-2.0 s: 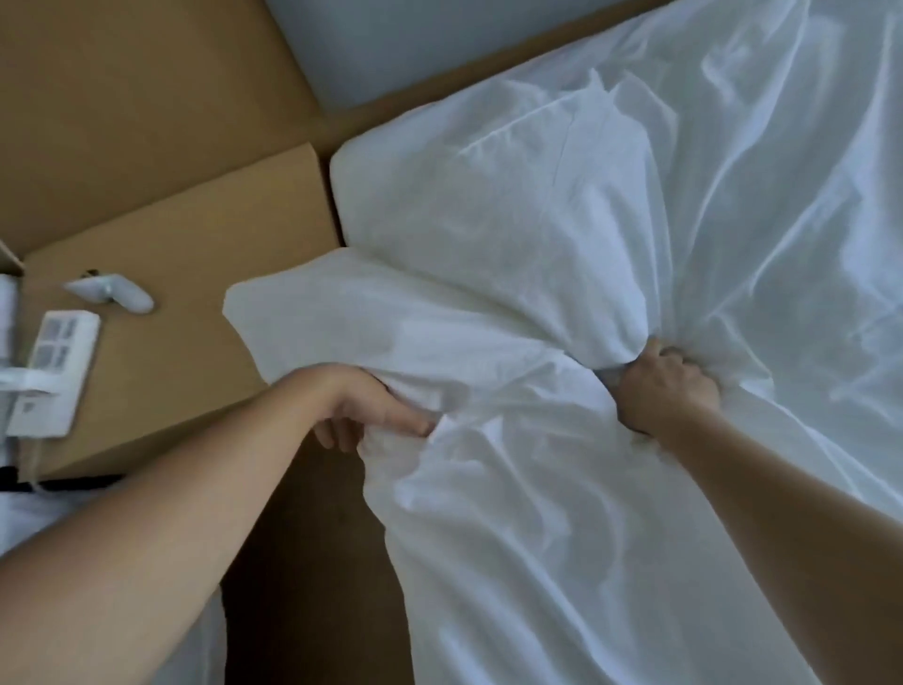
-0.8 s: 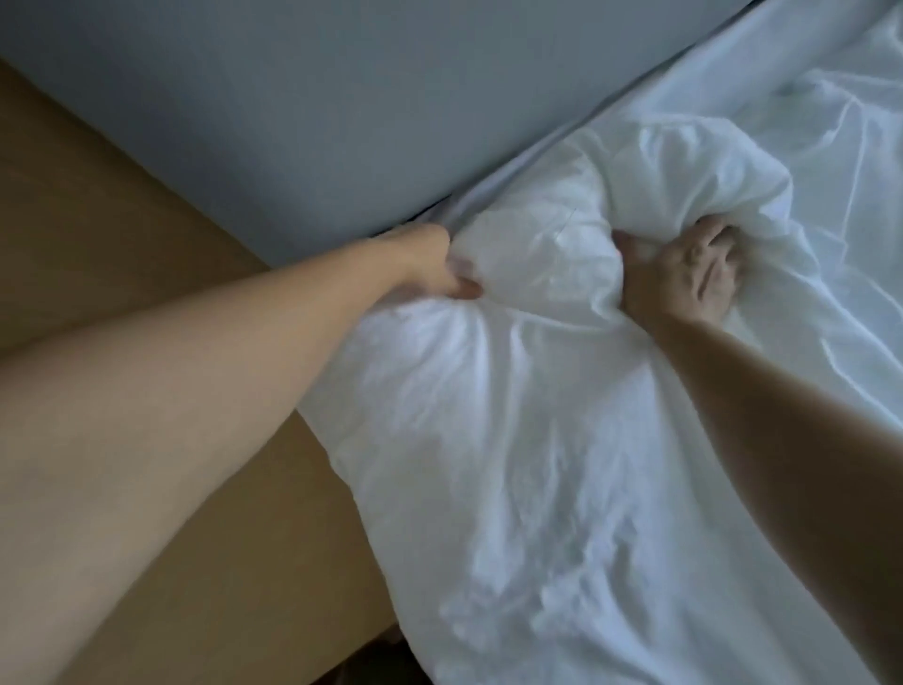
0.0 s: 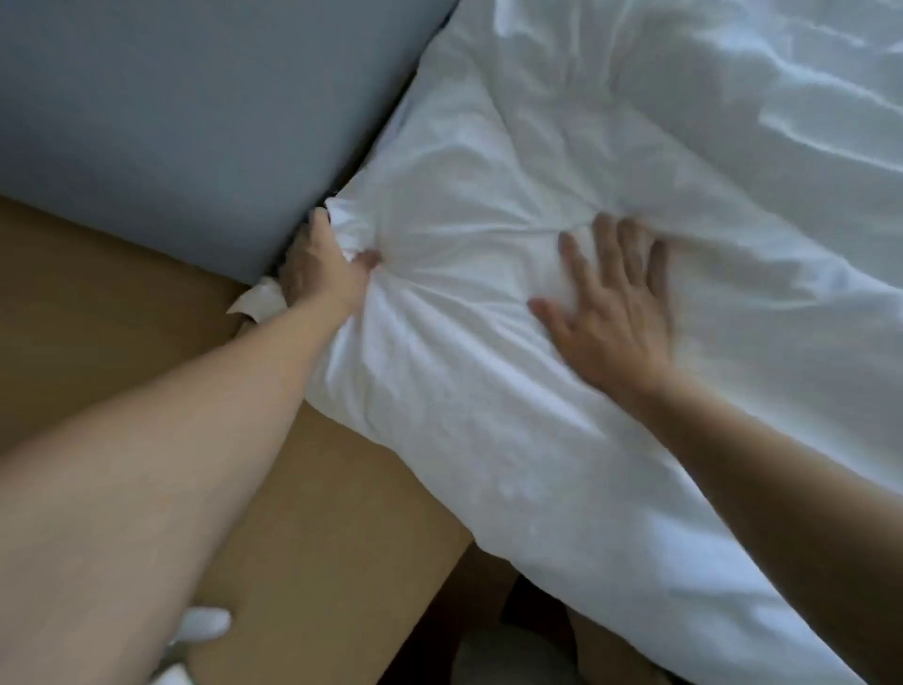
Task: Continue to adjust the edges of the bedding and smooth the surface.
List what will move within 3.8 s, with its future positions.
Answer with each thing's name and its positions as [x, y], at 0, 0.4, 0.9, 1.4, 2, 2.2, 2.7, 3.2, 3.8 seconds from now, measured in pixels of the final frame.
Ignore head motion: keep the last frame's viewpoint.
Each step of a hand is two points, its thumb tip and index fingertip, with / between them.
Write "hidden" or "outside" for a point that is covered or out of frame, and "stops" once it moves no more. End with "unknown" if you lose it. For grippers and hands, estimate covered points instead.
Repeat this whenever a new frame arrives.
white duvet with cover: [621, 282] [780, 388] outside outside outside outside outside outside outside
left hand: [380, 253]/[336, 229] [717, 578]/[750, 462] outside outside outside outside outside outside outside
right hand: [540, 296]/[575, 237] [786, 573]/[870, 516] outside outside outside outside outside outside outside

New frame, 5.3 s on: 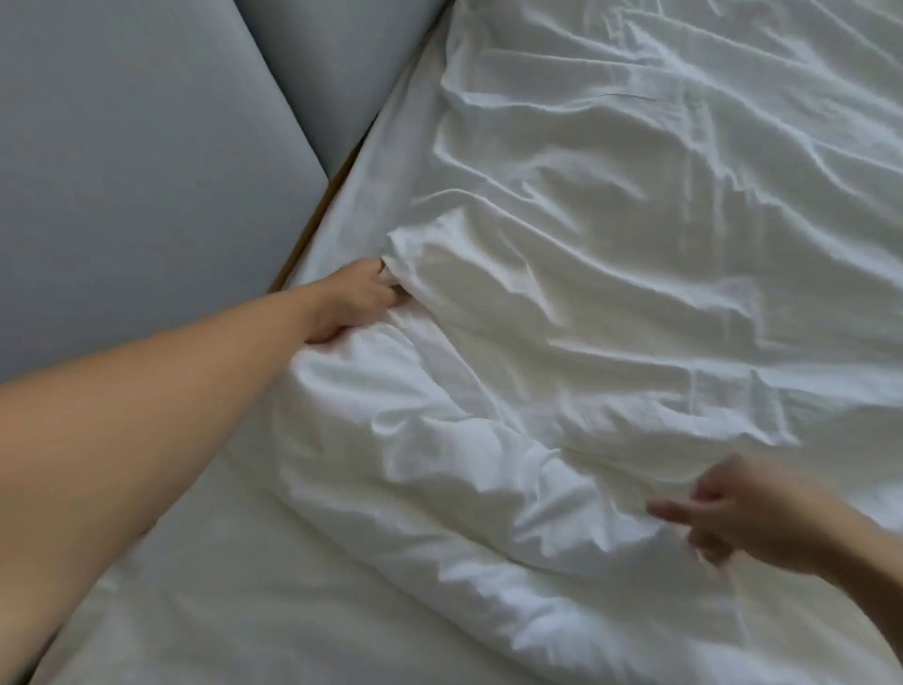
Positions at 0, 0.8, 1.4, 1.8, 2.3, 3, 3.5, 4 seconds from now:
white duvet with cover: [578, 367] [459, 365] [554, 413] [760, 557] outside outside outside outside
left hand: [416, 299]/[418, 287] [333, 397]/[310, 397] [260, 434]/[281, 430] outside/[724, 576] outside outside outside outside
right hand: [633, 529]/[697, 549] [498, 261]/[540, 244] [541, 505]/[598, 445] outside outside unknown

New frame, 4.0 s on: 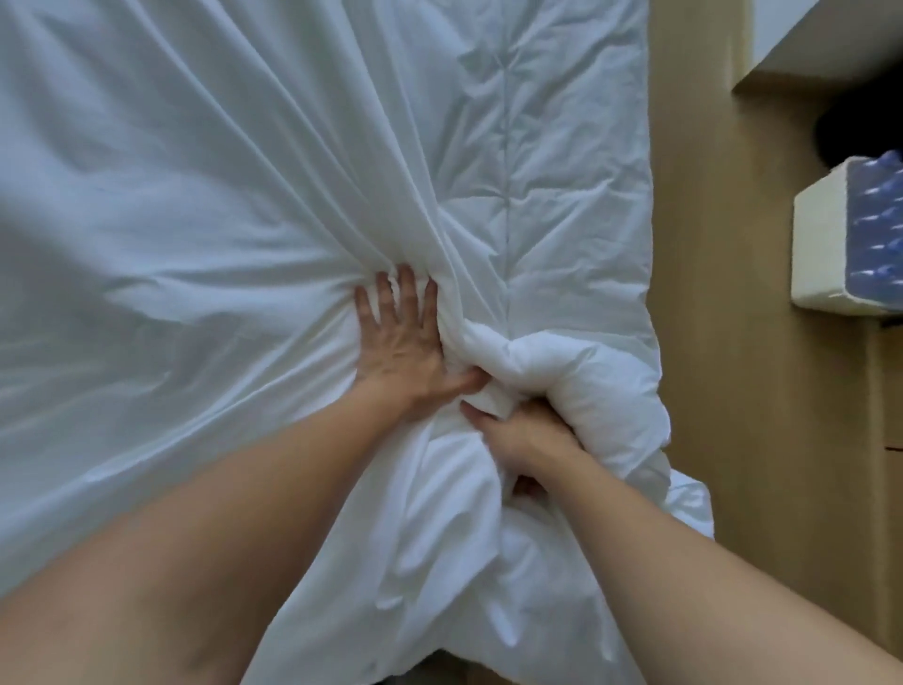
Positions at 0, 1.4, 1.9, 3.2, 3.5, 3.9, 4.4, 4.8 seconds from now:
white duvet with cover: [325, 297] [335, 0] outside outside outside outside outside outside
left hand: [493, 365]/[426, 273] [595, 77]/[576, 103] outside outside outside outside outside outside
right hand: [459, 401]/[504, 428] outside outside outside outside outside outside outside

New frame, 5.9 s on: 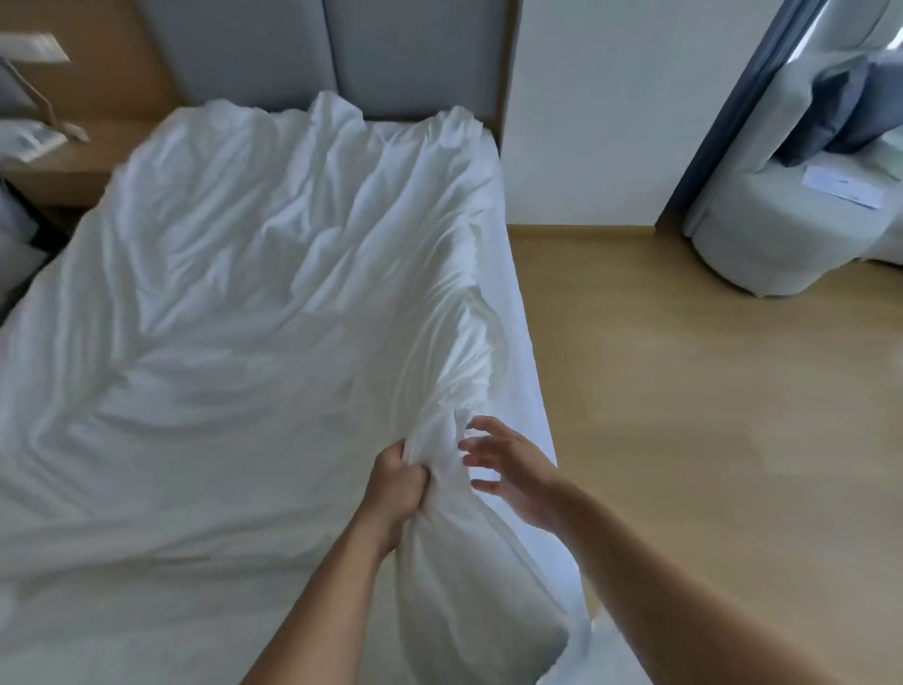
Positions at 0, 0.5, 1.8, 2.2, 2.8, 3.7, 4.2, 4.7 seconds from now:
white duvet with cover: [268, 381] [199, 373] [277, 295] [260, 288] [270, 288] [251, 274] [263, 267] [278, 259]
left hand: [424, 481]/[447, 456] [372, 463]/[396, 442] [453, 381]/[461, 349] [431, 327]/[433, 320] [437, 339]/[443, 337] [409, 317]/[390, 322] [402, 327]/[389, 323] [427, 344]/[423, 343]
right hand: [468, 453]/[459, 436] [448, 435]/[441, 419] [550, 334]/[518, 334] [514, 327]/[480, 331] [487, 330]/[471, 341] [428, 342]/[425, 344] [426, 352]/[435, 365] [444, 355]/[450, 361]

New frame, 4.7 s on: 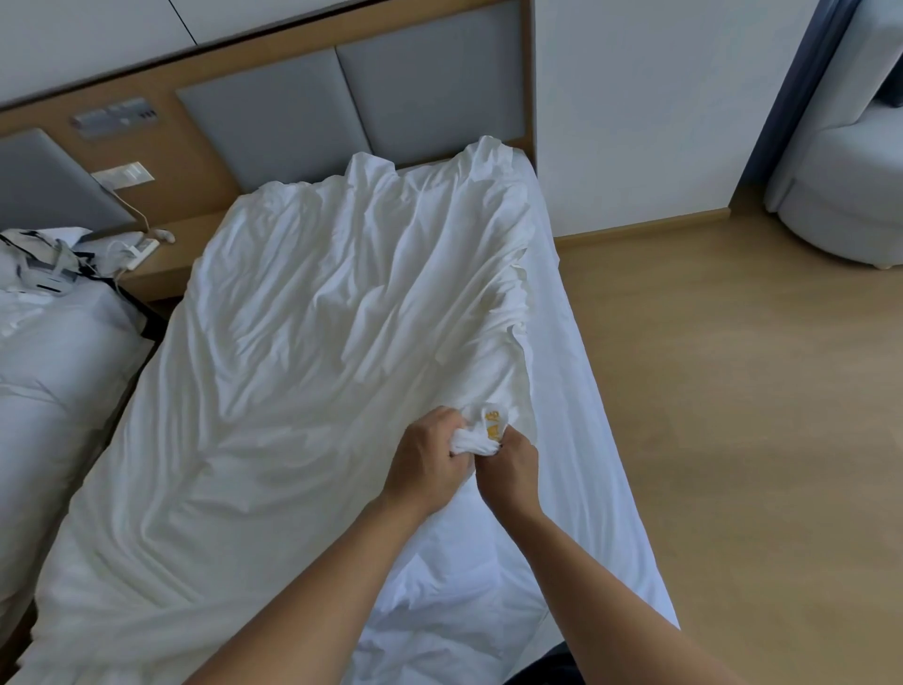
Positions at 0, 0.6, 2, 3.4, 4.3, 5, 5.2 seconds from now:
white duvet with cover: [303, 381] [313, 372] [287, 410] [251, 497] [381, 449] [380, 466] [375, 422]
left hand: [463, 444]/[459, 442] [473, 437]/[470, 445] [459, 435]/[472, 438] [292, 635]/[289, 633] [576, 547]/[541, 505] [568, 520]/[541, 501] [536, 506]/[521, 484]
right hand: [485, 447]/[490, 459] [483, 441]/[469, 433] [468, 443]/[450, 440] [459, 537]/[463, 533] [567, 500]/[562, 509] [558, 482]/[552, 490] [540, 458]/[540, 477]

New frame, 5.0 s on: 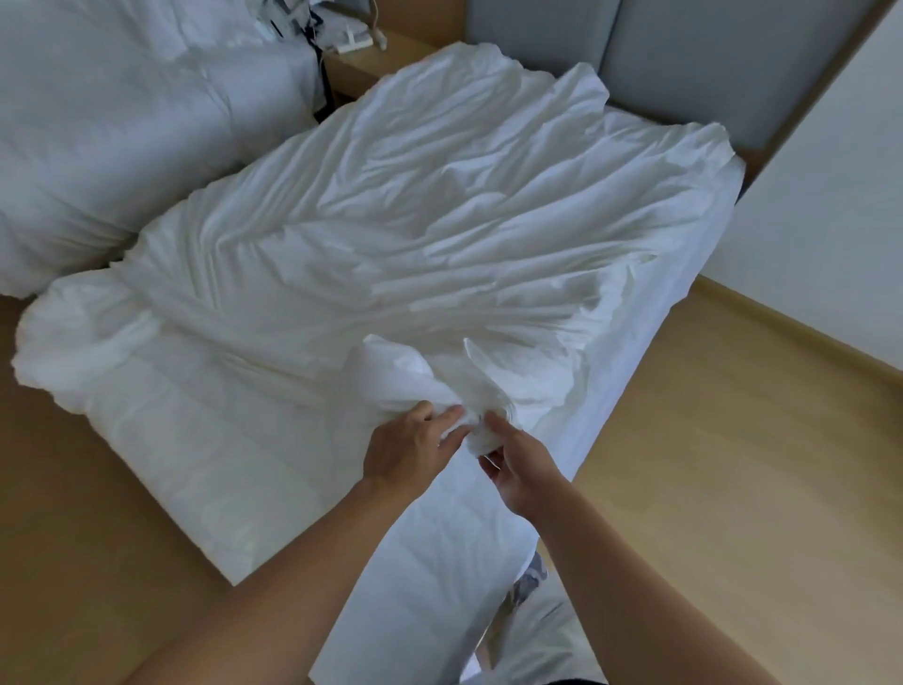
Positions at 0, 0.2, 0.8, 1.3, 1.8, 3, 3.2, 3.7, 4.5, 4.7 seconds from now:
white duvet with cover: [367, 290] [391, 261] [413, 244] [390, 247] [386, 243] [356, 257] [369, 239] [422, 174] [468, 179] [474, 170]
left hand: [466, 440]/[460, 413] [456, 417]/[458, 393] [466, 374]/[461, 381] [475, 419]/[479, 432] [479, 366]/[477, 378] [465, 457]/[482, 448] [477, 408]/[483, 393] [470, 274]/[468, 275] [499, 326]/[480, 344] [505, 278]/[492, 310]
right hand: [484, 411]/[477, 416] [489, 387]/[477, 402] [500, 400]/[485, 399] [495, 425]/[476, 421] [512, 427]/[500, 418] [502, 372]/[493, 355] [507, 339]/[502, 323] [504, 244]/[503, 232] [551, 236]/[549, 227] [578, 241]/[578, 236]

